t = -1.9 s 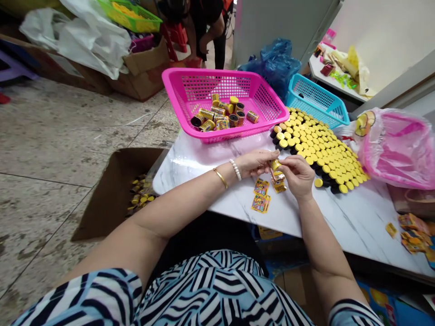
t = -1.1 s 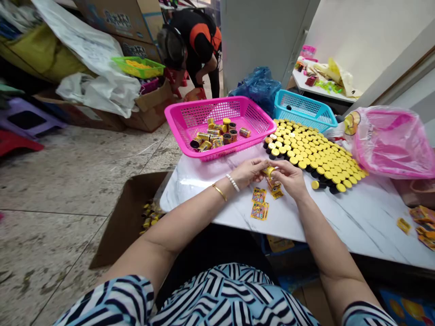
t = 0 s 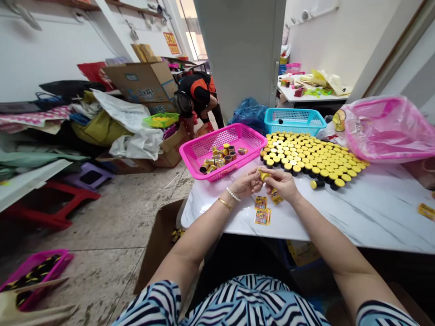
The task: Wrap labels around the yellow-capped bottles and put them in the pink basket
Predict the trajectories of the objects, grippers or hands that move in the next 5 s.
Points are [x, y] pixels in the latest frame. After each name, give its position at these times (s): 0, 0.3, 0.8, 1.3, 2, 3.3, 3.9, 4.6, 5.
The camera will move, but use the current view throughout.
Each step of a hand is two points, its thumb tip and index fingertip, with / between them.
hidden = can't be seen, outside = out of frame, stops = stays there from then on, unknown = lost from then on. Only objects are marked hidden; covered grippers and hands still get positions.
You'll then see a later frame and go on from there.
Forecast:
yellow-capped bottle with label: [264, 176] [260, 167] hidden hidden hidden hidden hidden hidden hidden
yellow-capped black bottle: [317, 184] [317, 184] [317, 184] [317, 184] [317, 184] [317, 184] [297, 180] [270, 175] [264, 173]
yellow printed label sleeve: [260, 203] [260, 203] [260, 203] [263, 203] [272, 195] [269, 209] [261, 187] [259, 177] [256, 174]
left hand: [260, 173]/[264, 171] [258, 164]/[258, 165] [267, 184]/[265, 183] [261, 206]/[261, 199] [264, 199]/[261, 192] [266, 213]/[263, 212] [260, 185]/[260, 187] [258, 176]/[258, 176] [255, 173]/[254, 174]
right hand: [264, 179]/[260, 170] [278, 167]/[275, 163] [277, 171]/[273, 170] [278, 169]/[275, 168] [273, 199]/[275, 207] [268, 217]/[268, 223] [308, 184]/[317, 181] [265, 179]/[268, 171] [259, 174]/[265, 171]

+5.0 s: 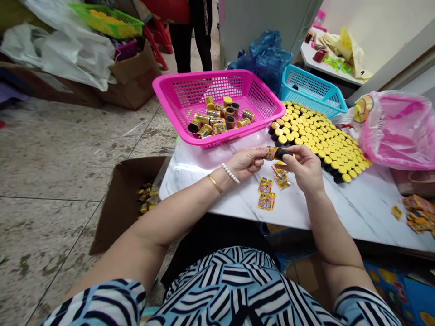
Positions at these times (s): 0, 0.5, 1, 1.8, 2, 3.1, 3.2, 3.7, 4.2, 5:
yellow-capped black bottle: [283, 154] [283, 160] [279, 156] [283, 157] [278, 155] [269, 162] [269, 162] [270, 153] [272, 146] [238, 112]
yellow printed label sleeve: [271, 153] [272, 156] [266, 153] [270, 154] [268, 152] [268, 161] [268, 161] [261, 151] [257, 142] [229, 108]
left hand: [271, 152]/[270, 152] [272, 151]/[269, 152] [277, 159]/[274, 153] [276, 155]/[272, 150] [279, 160]/[273, 154] [272, 147]/[270, 164] [273, 148]/[270, 165] [271, 143]/[262, 152] [266, 133]/[255, 135] [247, 117]/[231, 103]
right hand: [284, 156]/[287, 153] [277, 163]/[281, 155] [277, 165]/[279, 150] [278, 162]/[277, 155] [274, 158]/[273, 158] [273, 165]/[275, 161] [274, 165]/[275, 162] [275, 163]/[278, 151] [292, 158]/[294, 146] [304, 152]/[311, 152]

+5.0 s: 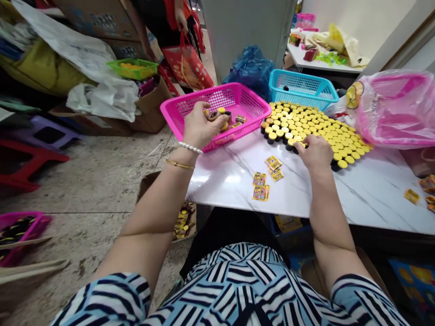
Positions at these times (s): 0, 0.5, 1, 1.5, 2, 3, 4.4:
yellow printed label sleeve: [259, 179] [259, 179] [256, 169] [260, 145] [260, 144] [261, 145] [256, 149]
left hand: [228, 120]/[214, 112] [261, 177]/[258, 175] [256, 163]/[256, 166] [257, 138]/[253, 136] [258, 139]/[257, 145] [253, 137]/[253, 142] [256, 142]/[254, 145]
right hand: [291, 144]/[299, 143] [298, 146]/[303, 145] [292, 156]/[297, 160] [263, 140]/[260, 146] [264, 143]/[261, 149] [266, 141]/[267, 148] [258, 149]/[260, 153]

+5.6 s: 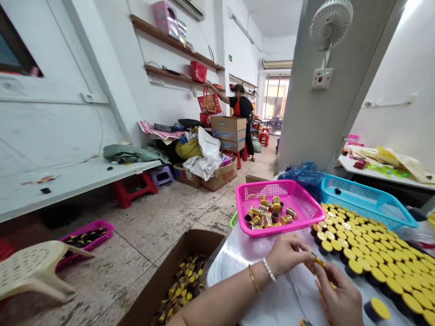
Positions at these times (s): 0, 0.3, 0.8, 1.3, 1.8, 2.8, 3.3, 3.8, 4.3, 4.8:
yellow-capped black bottle: [377, 311] [377, 311] [377, 311] [359, 290] [340, 269] [325, 255] [330, 259] [328, 266] [321, 261] [316, 257]
yellow printed label sleeve: [317, 263] [313, 258] [314, 255] [320, 268] [316, 258] [312, 249] [314, 252] [316, 258] [308, 252] [309, 251]
left hand: [316, 257]/[311, 254] [313, 252]/[311, 250] [316, 250]/[312, 251] [323, 267]/[319, 269] [318, 255]/[318, 256] [311, 243]/[309, 247] [312, 248]/[310, 249] [315, 251]/[315, 256] [318, 264]/[313, 255] [318, 257]/[317, 252]
right hand: [317, 266]/[315, 266] [315, 268]/[317, 266] [319, 260]/[317, 267] [372, 285]/[375, 278] [343, 277]/[347, 267] [322, 258]/[332, 254] [327, 261]/[334, 258] [326, 269]/[330, 259] [325, 271]/[325, 259] [319, 265]/[320, 256]

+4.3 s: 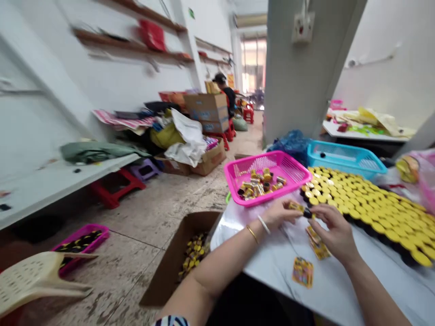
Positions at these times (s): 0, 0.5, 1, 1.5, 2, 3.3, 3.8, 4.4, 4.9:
yellow-capped black bottle: [307, 213] [302, 211] [300, 214] [301, 219] [303, 222] [305, 212] [306, 214] [276, 178] hidden
yellow printed label sleeve: [296, 208] [296, 207] [297, 212] [298, 217] [302, 220] [305, 212] [305, 214] [278, 178] hidden
left hand: [305, 216]/[300, 210] [304, 210]/[304, 208] [306, 213]/[302, 212] [304, 203]/[303, 219] [306, 208]/[304, 220] [302, 205]/[304, 205] [303, 209]/[301, 211] [280, 187]/[277, 178] [302, 263]/[301, 265]
right hand: [310, 220]/[310, 211] [306, 217]/[306, 209] [305, 217]/[304, 207] [305, 220]/[305, 214] [305, 221]/[308, 218] [310, 216]/[308, 208] [308, 215]/[306, 209] [310, 218]/[308, 214] [320, 215]/[318, 215]

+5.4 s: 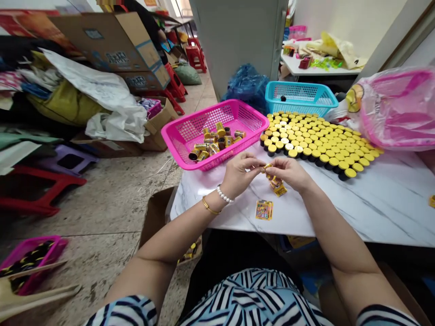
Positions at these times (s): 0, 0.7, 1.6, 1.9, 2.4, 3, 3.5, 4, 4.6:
yellow-capped black bottle: hidden hidden hidden hidden [294, 153] [266, 157] [265, 161] [265, 161] [256, 169]
yellow printed label sleeve: [266, 168] [256, 165] [260, 162] [258, 164] [261, 168] [255, 160] [255, 162] [257, 162] [252, 169]
left hand: [265, 168]/[264, 161] [260, 166]/[258, 168] [255, 161]/[254, 161] [257, 163]/[255, 164] [260, 165]/[260, 168] [253, 161]/[254, 158] [253, 160]/[253, 159] [253, 158]/[255, 160] [255, 164]/[259, 162]
right hand: [264, 169]/[267, 173] [265, 163]/[268, 167] [265, 159]/[267, 166] [260, 164]/[262, 170] [289, 154]/[294, 153] [270, 157]/[269, 152] [263, 164]/[270, 158] [263, 167]/[269, 158] [262, 172]/[257, 164]

